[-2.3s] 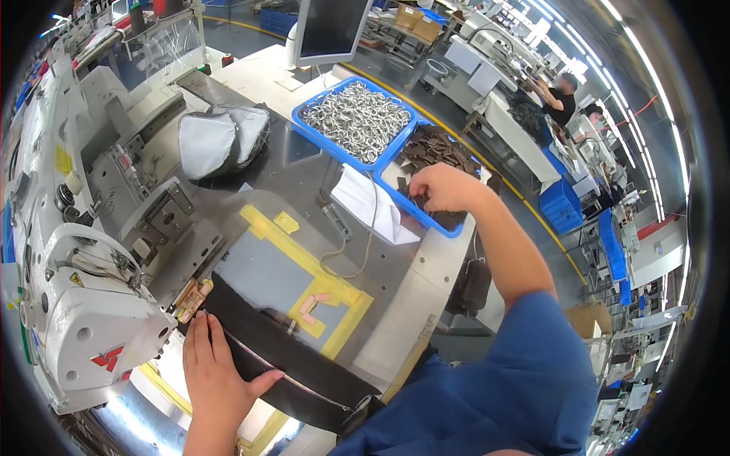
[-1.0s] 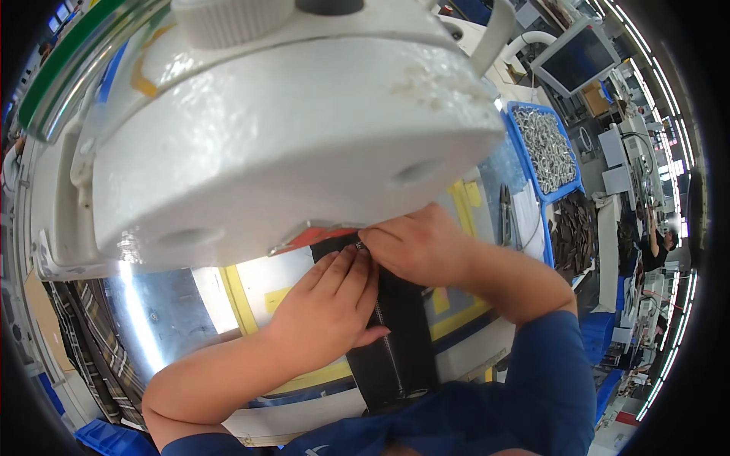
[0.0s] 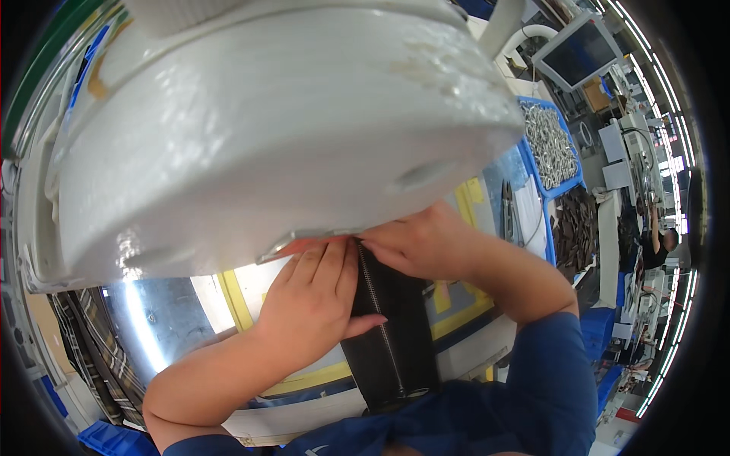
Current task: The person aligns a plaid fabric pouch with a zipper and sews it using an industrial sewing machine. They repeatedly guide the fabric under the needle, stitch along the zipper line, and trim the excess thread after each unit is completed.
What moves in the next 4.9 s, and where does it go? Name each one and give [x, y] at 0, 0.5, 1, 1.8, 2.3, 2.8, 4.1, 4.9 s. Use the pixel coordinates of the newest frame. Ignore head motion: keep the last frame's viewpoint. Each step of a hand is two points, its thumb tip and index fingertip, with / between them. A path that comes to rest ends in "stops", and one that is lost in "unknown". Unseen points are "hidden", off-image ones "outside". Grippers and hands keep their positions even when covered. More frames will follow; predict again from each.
black zippered pouch body: [386, 327] [377, 319] [357, 327] [358, 330] [357, 331] [369, 323] [378, 318] [380, 321]
small brown leather tab: [350, 231] [346, 227] [322, 228] hidden hidden [339, 227] [356, 242] hidden
left hand: [372, 320]/[344, 248] [362, 320]/[341, 243] [350, 312]/[317, 232] [354, 318]/[317, 239] [350, 318]/[312, 244] [354, 324]/[333, 243] [367, 306]/[357, 253] [363, 312]/[352, 241]
right hand: [376, 246]/[365, 232] [369, 253]/[361, 238] [358, 245]/[338, 230] [354, 243]/[332, 226] [354, 257]/[333, 236] [368, 254]/[348, 239] [393, 224]/[382, 219] [361, 220]/[366, 214]

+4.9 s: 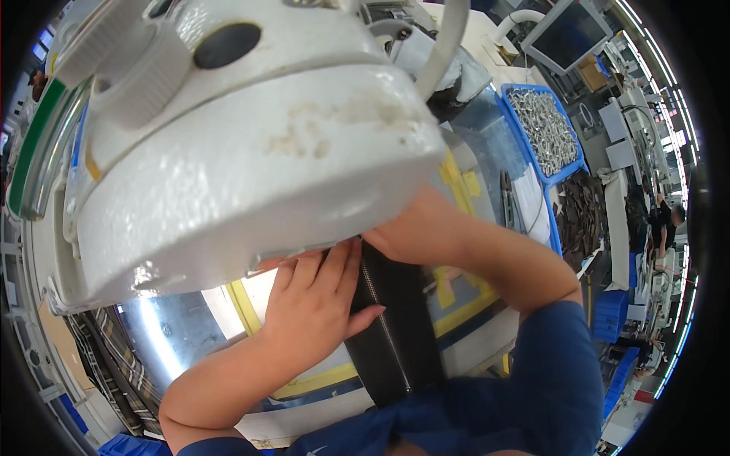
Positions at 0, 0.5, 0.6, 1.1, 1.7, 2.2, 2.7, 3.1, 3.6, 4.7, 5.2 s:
black zippered pouch body: [386, 319] [385, 319] [384, 318] [381, 312] [365, 321] [355, 324] [359, 325] [360, 331] [365, 343] [364, 335] [357, 321]
left hand: [370, 312]/[353, 243] [367, 314]/[352, 244] [366, 314]/[351, 245] [363, 308]/[347, 243] [350, 286]/[325, 235] [338, 285]/[317, 241] [339, 286]/[318, 239] [349, 294]/[314, 236] [364, 328]/[312, 239] [360, 319]/[313, 234] [300, 292]/[272, 249]
right hand: [361, 222]/[366, 216] [379, 248]/[361, 223] [379, 251]/[362, 224] [373, 242]/[362, 228] [354, 237]/[346, 227] [347, 243]/[344, 236] [351, 251]/[344, 234] [340, 268]/[334, 225] [338, 297]/[331, 231] [339, 296]/[334, 224] [335, 294]/[338, 217]

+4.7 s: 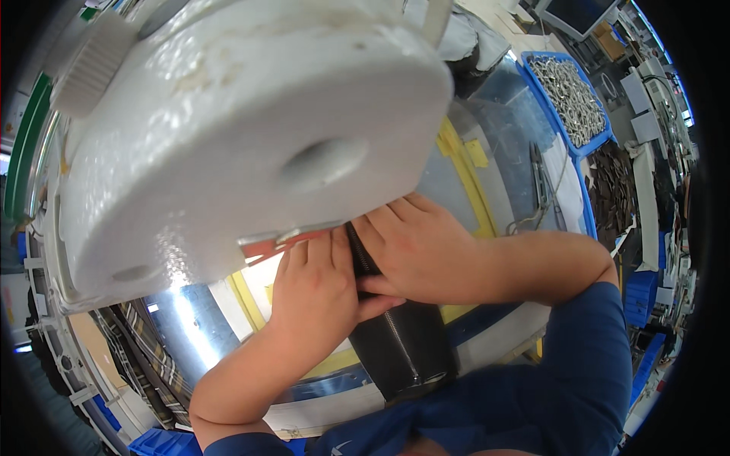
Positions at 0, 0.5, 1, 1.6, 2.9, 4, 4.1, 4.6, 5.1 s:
black zippered pouch body: [394, 321] [385, 307] [383, 313] [412, 364] stops
plaid end panel with white backing: hidden hidden [121, 205] [375, 302] [377, 322] stops
left hand: [390, 304]/[337, 218] [327, 279]/[297, 236] [117, 238]/[112, 238] [361, 294]/[337, 264] [344, 294]/[342, 281] [343, 290]/[342, 280] [343, 290]/[341, 280] [344, 282]/[342, 272] unknown
right hand: [367, 282]/[358, 206] [364, 279]/[362, 199] [355, 276]/[352, 197] [385, 279]/[355, 238] [389, 286]/[375, 273] [386, 287]/[375, 274] [386, 285]/[375, 273] [369, 277]/[361, 266] [369, 277]/[368, 267]

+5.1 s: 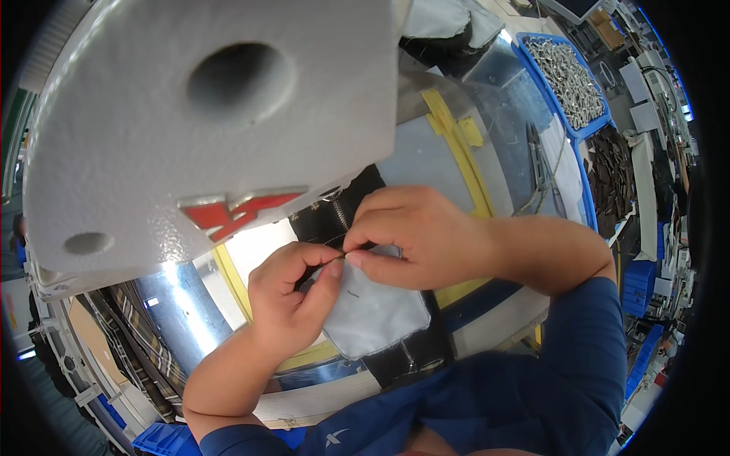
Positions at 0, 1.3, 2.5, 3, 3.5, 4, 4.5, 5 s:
plaid end panel with white backing: [371, 306] [347, 252] [338, 246] [345, 240] [355, 239] [366, 238] [359, 237] [379, 244]
right hand: [360, 260]/[359, 249] [343, 183]/[353, 173] [352, 173]/[349, 170] [347, 167]/[367, 164] [353, 170]/[371, 163] [352, 164]/[370, 160] [351, 168]/[370, 161] [356, 169]/[375, 163]

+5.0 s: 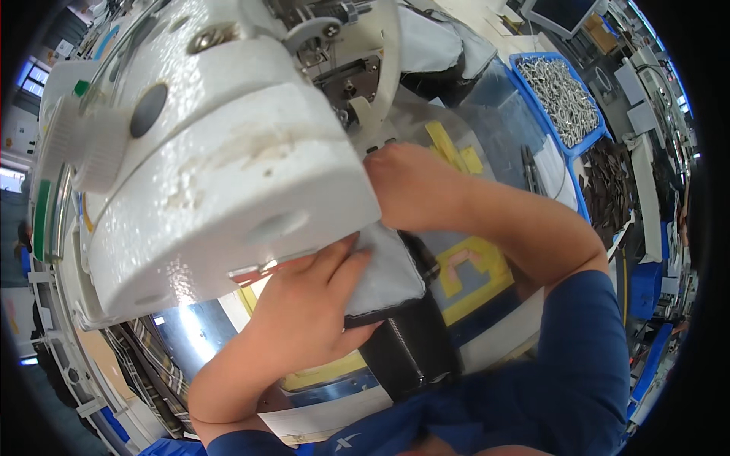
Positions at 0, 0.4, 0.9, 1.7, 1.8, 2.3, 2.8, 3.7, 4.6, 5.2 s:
black zippered pouch body: [399, 331] [391, 335] [380, 336] [379, 338] [377, 337] [396, 331] [401, 334] [333, 427] outside outside
plaid end panel with white backing: [382, 271] [377, 272] [372, 272] [374, 270] [372, 271] [381, 258] [373, 258] [92, 365] hidden [141, 72]
left hand: [367, 325]/[364, 258] [365, 327]/[360, 257] [349, 327]/[353, 263] [348, 328]/[355, 266] [354, 329]/[357, 268] [372, 330]/[388, 268] [370, 324]/[384, 268] [113, 381]/[103, 376] outside [261, 418]/[242, 368]
right hand: [360, 201]/[377, 194] [350, 197]/[362, 190] [354, 201]/[363, 196] [361, 207]/[355, 200] [362, 208]/[357, 200] [362, 187]/[372, 183] [364, 197]/[370, 193] [432, 374]/[427, 357] [426, 413]/[411, 384] [411, 406]/[389, 380]

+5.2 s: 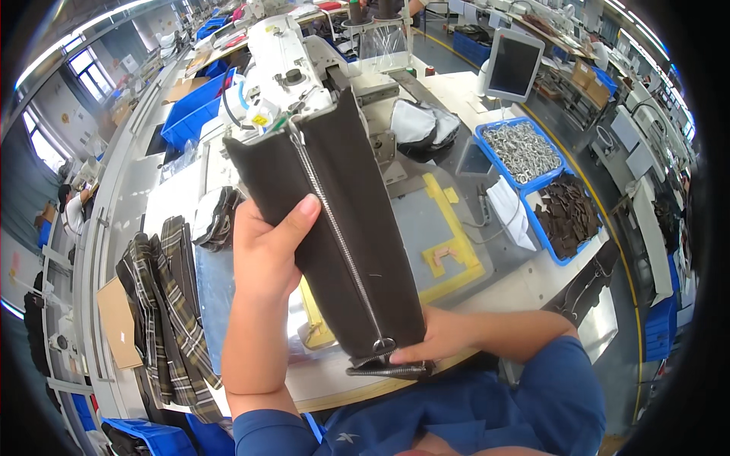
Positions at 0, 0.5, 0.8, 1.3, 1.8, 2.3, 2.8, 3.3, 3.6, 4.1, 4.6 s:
black zippered pouch body: [336, 234] [341, 253] [372, 289] [388, 293] [395, 314] [396, 317] [404, 320] [402, 322] [392, 320] stops
plaid end panel with white backing: [299, 117] [334, 175] [353, 207] [369, 219] [392, 240] [378, 239] [369, 240] [371, 245] [355, 243] [354, 272] [351, 266]
left hand: [312, 202]/[315, 182] [318, 216]/[317, 196] [355, 247]/[348, 225] [372, 266]/[364, 236] [380, 291]/[382, 276] [364, 284]/[376, 281] [367, 298]/[382, 295] [371, 301]/[381, 305] [351, 292]/[359, 295] [364, 312]/[369, 317] [358, 295]/[365, 297]
right hand: [388, 355]/[373, 336] [395, 341]/[383, 322] [365, 234]/[354, 216] [382, 245]/[370, 221] [394, 276]/[387, 252] [380, 274]/[378, 258] [385, 284]/[373, 256] [377, 275]/[370, 254] [395, 270]/[374, 216] [398, 288]/[402, 279] [397, 298]/[385, 279]

